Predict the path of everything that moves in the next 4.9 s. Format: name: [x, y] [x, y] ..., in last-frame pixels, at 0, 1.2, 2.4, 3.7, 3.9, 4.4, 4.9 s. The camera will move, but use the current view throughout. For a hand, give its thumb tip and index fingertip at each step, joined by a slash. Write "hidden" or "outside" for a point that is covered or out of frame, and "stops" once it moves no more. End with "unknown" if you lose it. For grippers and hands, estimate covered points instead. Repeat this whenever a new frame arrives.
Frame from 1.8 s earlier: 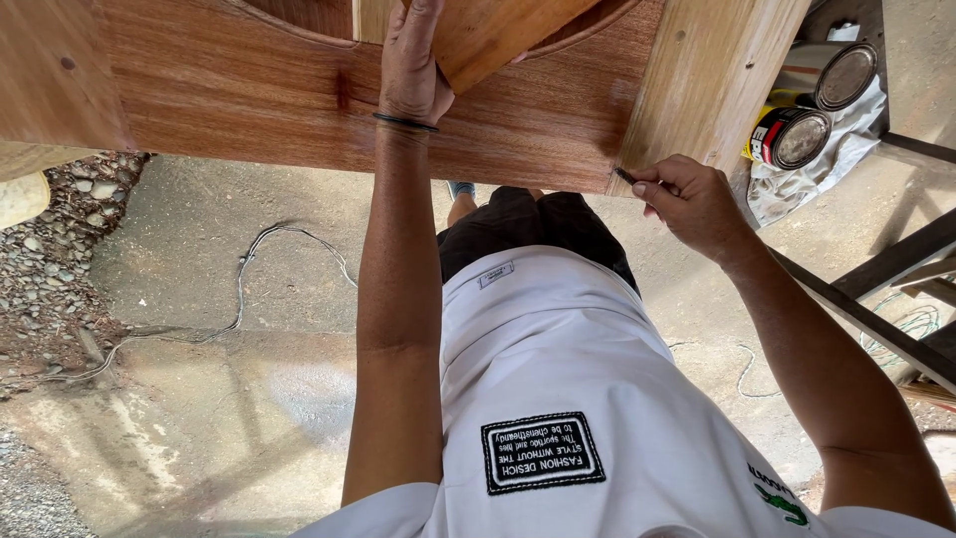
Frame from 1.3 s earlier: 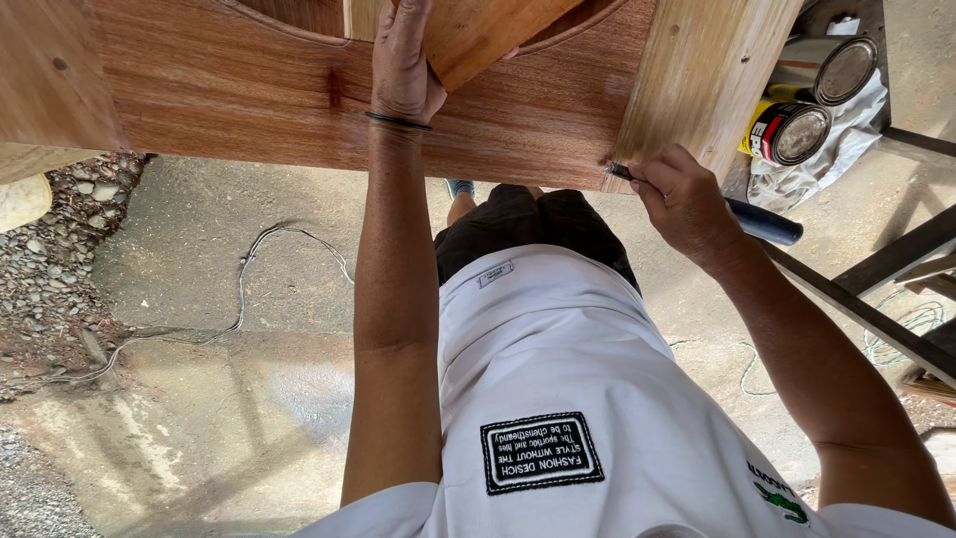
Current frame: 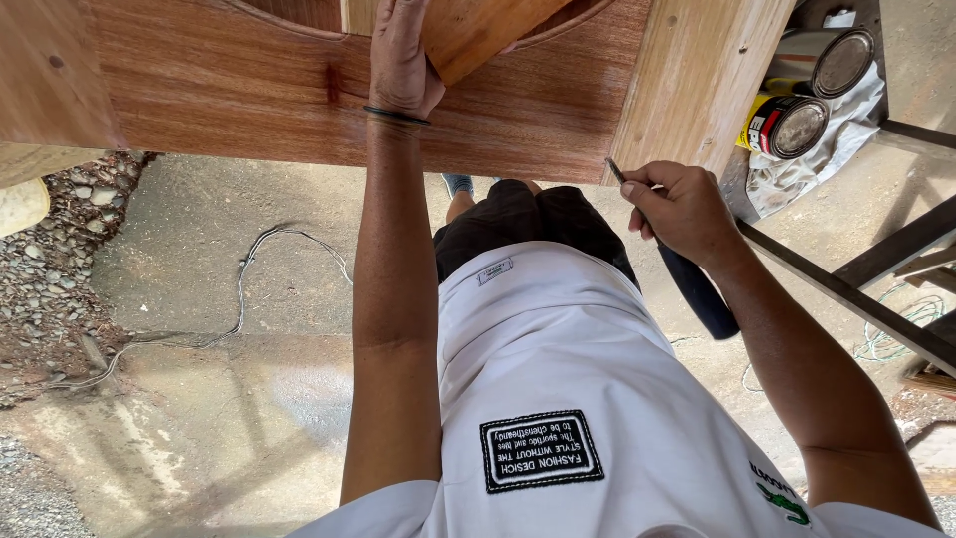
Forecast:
chisel with dark blue handle: [668, 247] [682, 238] [677, 248] [651, 260] [647, 271] [667, 257] [653, 273]
left hand: outside outside [437, 5]/outside outside outside outside [444, 27]/outside
right hand: [624, 191]/[619, 197] [629, 203]/[629, 198] [627, 201]/[623, 200] [616, 198]/[619, 201] [614, 210]/[618, 212] [625, 191]/[624, 203] [615, 210]/[615, 220]

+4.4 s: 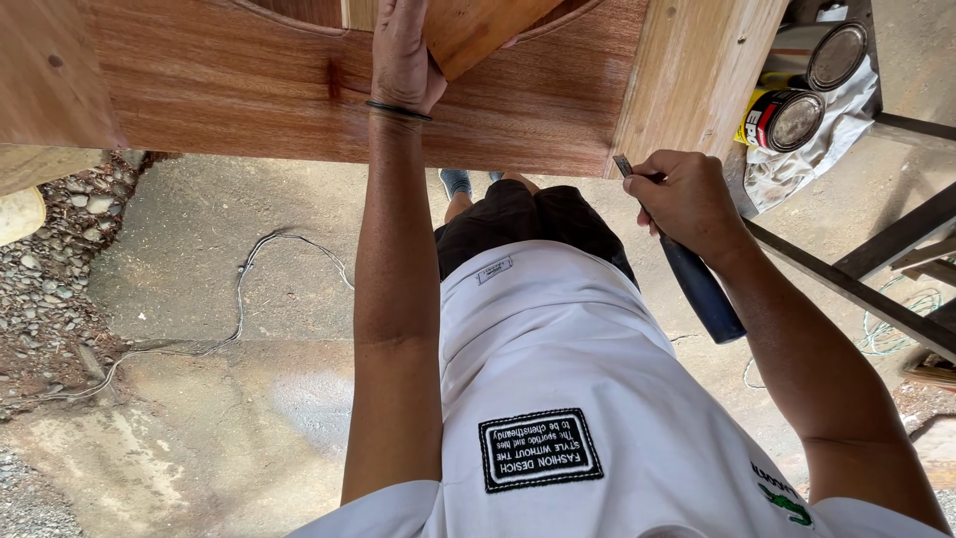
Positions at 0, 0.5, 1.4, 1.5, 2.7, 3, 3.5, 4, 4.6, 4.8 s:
square wooden board with pink putty: [472, 15] [473, 10] outside outside outside outside outside outside outside outside
chisel with dark blue handle: [672, 247] [659, 263] [677, 221] [680, 251] [752, 48] [779, 19] [768, 1] [666, 83] [597, 104] [573, 104]
left hand: outside [443, 20]/outside outside outside outside outside outside outside outside outside
right hand: [628, 181]/[627, 194] [618, 201]/[619, 211] [627, 165]/[627, 164] [622, 195]/[627, 208] [691, 6]/outside outside outside [686, 3]/[677, 23] [588, 32]/[575, 50] [551, 42]/[540, 60]

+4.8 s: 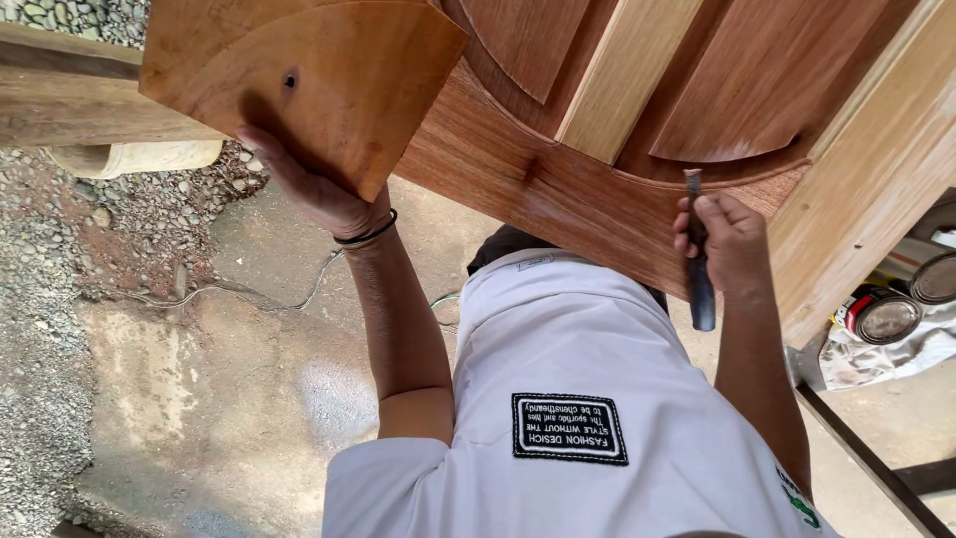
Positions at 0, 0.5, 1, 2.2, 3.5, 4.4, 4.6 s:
square wooden board with pink putty: [303, 67] [330, 70] [317, 87] [325, 96] outside outside outside
chisel with dark blue handle: [698, 250] [628, 229] [608, 239] [609, 243] [523, 220] [586, 249] [577, 252]
left hand: [254, 148]/[247, 105] [270, 135]/[275, 88] [260, 144]/[267, 100] [258, 147]/[284, 101] outside outside outside
right hand: [696, 202]/[683, 210] [615, 191]/[604, 194] [582, 214]/[583, 216] [568, 206]/[567, 210] [546, 182]/[544, 187] [593, 207]/[602, 199] [592, 207]/[603, 197]

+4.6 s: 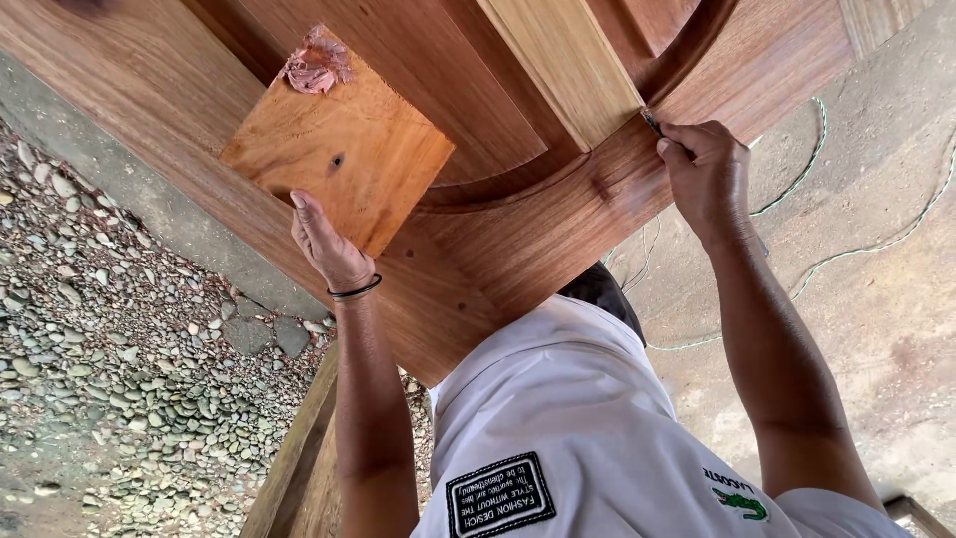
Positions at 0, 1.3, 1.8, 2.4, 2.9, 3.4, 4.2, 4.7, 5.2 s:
chisel with dark blue handle: [705, 181] [688, 199] [672, 203] [692, 201] [688, 207] [691, 196] [692, 178] [683, 209] [668, 202]
left hand: [305, 212]/[315, 192] [322, 228]/[300, 213] [311, 224]/[310, 210] [311, 225]/[309, 208] [324, 232]/[303, 216] [333, 230]/[305, 215] [317, 225]/[312, 208] [310, 225]/[316, 211] [322, 229]/[314, 216]
right hand: [666, 141]/[663, 125] [647, 135]/[647, 132] [637, 140]/[637, 148] [653, 135]/[654, 140] [639, 148]/[640, 154] [660, 148]/[657, 145] [653, 153]/[654, 143] [644, 146]/[647, 146] [635, 138]/[636, 151]

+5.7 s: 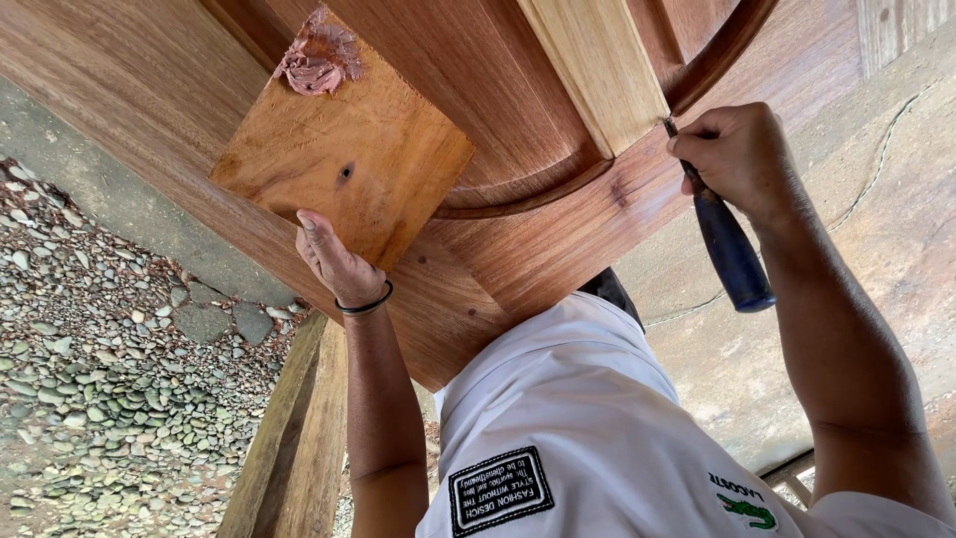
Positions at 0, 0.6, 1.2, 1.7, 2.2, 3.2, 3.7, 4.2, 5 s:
chisel with dark blue handle: [710, 209] [701, 219] [701, 211] [688, 224] [694, 222] [684, 214] [691, 210] [691, 238] [685, 243]
left hand: [304, 222]/[320, 237] [322, 221]/[320, 218] [318, 228]/[308, 212] [319, 227]/[308, 211] [322, 232]/[312, 217] [328, 225]/[314, 213] [331, 223]/[317, 210] [322, 231]/[313, 215] [326, 226]/[322, 215]
right hand: [667, 143]/[671, 152] [674, 167]/[671, 158] [673, 166]/[672, 156] [660, 176]/[662, 166] [669, 158]/[668, 151] [660, 173]/[659, 163] [664, 167]/[663, 158] [662, 186]/[655, 175] [649, 182]/[641, 174]

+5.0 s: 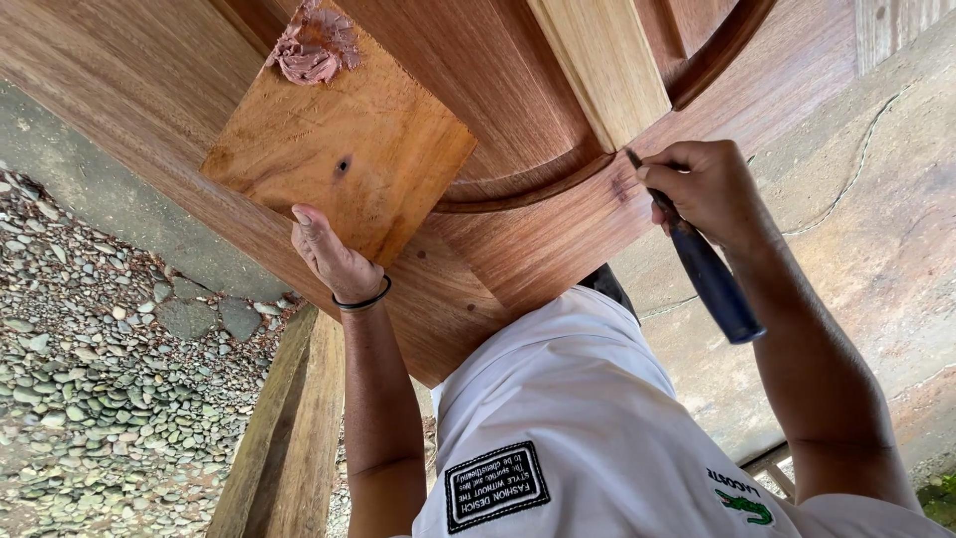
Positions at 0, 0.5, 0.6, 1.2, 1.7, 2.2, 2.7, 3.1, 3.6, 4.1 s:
chisel with dark blue handle: [686, 241] [681, 216] [682, 215] [674, 218] [670, 236] [660, 242] [671, 234] [665, 225] [666, 250] [656, 243]
right hand: [651, 179]/[642, 171] [656, 173]/[653, 161] [656, 173]/[652, 162] [649, 173]/[652, 165] [649, 173]/[648, 168] [638, 177]/[634, 173] [646, 185]/[639, 177] [643, 180]/[642, 173] [641, 200]/[638, 192] [635, 175]/[633, 178]

